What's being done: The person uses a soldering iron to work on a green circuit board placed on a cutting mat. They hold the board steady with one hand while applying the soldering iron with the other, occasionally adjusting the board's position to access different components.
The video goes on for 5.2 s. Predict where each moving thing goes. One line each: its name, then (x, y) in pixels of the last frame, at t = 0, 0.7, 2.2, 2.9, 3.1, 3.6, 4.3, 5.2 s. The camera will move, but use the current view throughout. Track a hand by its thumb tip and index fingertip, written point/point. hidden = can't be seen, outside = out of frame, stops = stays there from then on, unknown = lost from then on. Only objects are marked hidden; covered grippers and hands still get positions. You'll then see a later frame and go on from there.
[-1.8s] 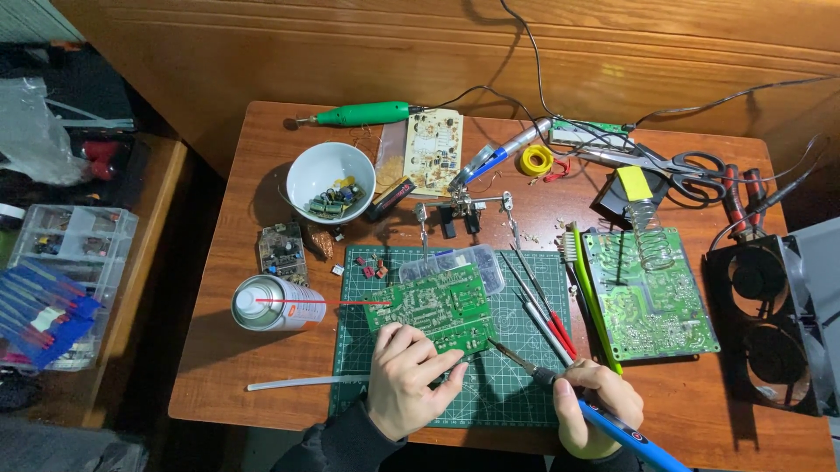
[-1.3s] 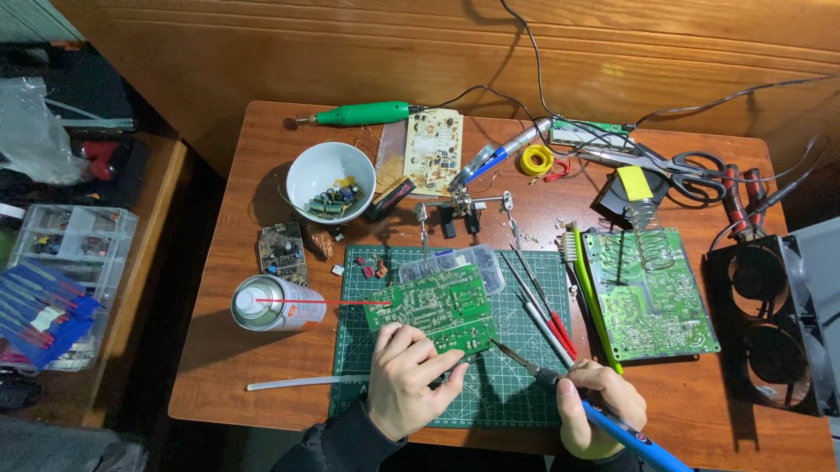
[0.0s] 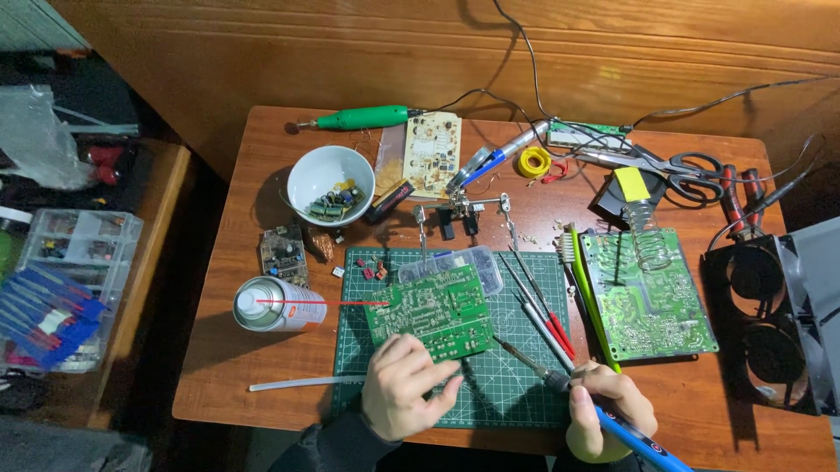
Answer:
black tweezers: (450, 378) (438, 385) (444, 365) (453, 365) (465, 376) (465, 372) (464, 378) (467, 385)
left hand: (459, 377)/(453, 368) (447, 385)/(443, 383) (451, 361)/(447, 363) (462, 361)/(457, 367) (472, 377)/(467, 373) (472, 375)/(464, 369) (471, 378)/(463, 373) (468, 387)/(462, 384)

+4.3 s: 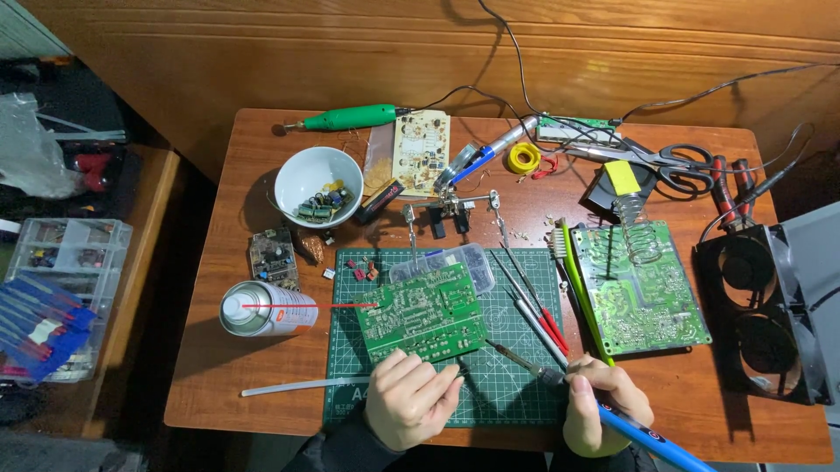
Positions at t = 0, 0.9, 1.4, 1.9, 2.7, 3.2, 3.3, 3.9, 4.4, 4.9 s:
black tweezers: (457, 376) (461, 384) (462, 384) (451, 362) stops
left hand: (463, 377)/(455, 372) (461, 385)/(456, 383) (464, 384)/(459, 385) (450, 361)/(448, 364) stops
right hand: (579, 374)/(571, 387) (579, 381)/(574, 391) (580, 379)/(574, 390) (576, 374)/(572, 388) (557, 371)/(558, 390) (554, 369)/(556, 385) (557, 370)/(558, 388) (557, 371)/(556, 387) (553, 371)/(553, 384) (556, 372)/(560, 391)

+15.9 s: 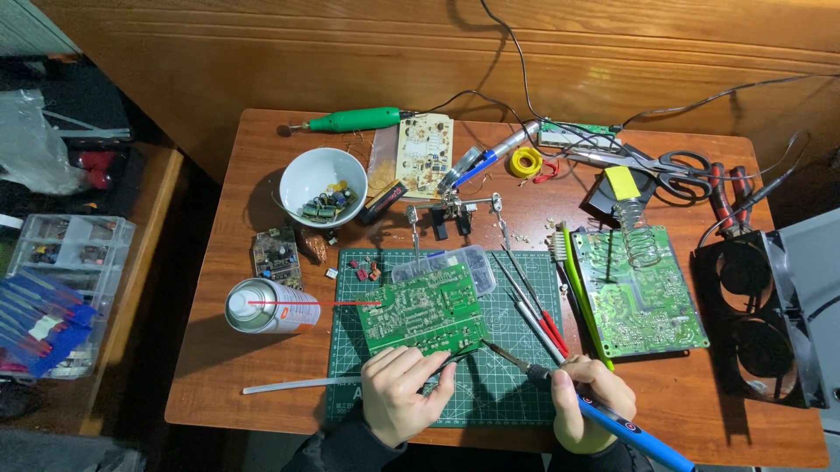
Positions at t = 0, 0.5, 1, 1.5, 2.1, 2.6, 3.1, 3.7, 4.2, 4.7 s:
blue soldering iron: (583, 405) (584, 405) (589, 406) (598, 411) (593, 407) (586, 404) (595, 409) (574, 401) (607, 384) (598, 364)
black tweezers: (449, 359) (449, 359) (436, 354) (421, 350) (423, 347) (423, 348) (421, 349) (405, 345) (402, 349) (409, 355)
small green circuit board: (423, 312) (424, 313) (421, 312) (422, 314) (422, 314) (421, 315) (423, 316) (405, 318) (392, 316) (385, 320)
left hand: (452, 360)/(446, 358) (452, 361)/(447, 357) (443, 359)/(442, 348) (425, 356)/(428, 338) (429, 351)/(429, 338) (429, 352)/(431, 340) (427, 349)/(428, 341) (411, 349)/(407, 340) (405, 351)/(403, 344) (414, 359)/(412, 350)
right hand: (558, 369)/(557, 385) (561, 369)/(559, 385) (566, 371)/(565, 388) (581, 376)/(571, 388) (568, 368)/(562, 385) (560, 366)/(558, 385) (569, 372)/(563, 387) (534, 375)/(540, 372) (607, 371)/(593, 346) (579, 344)/(592, 322)

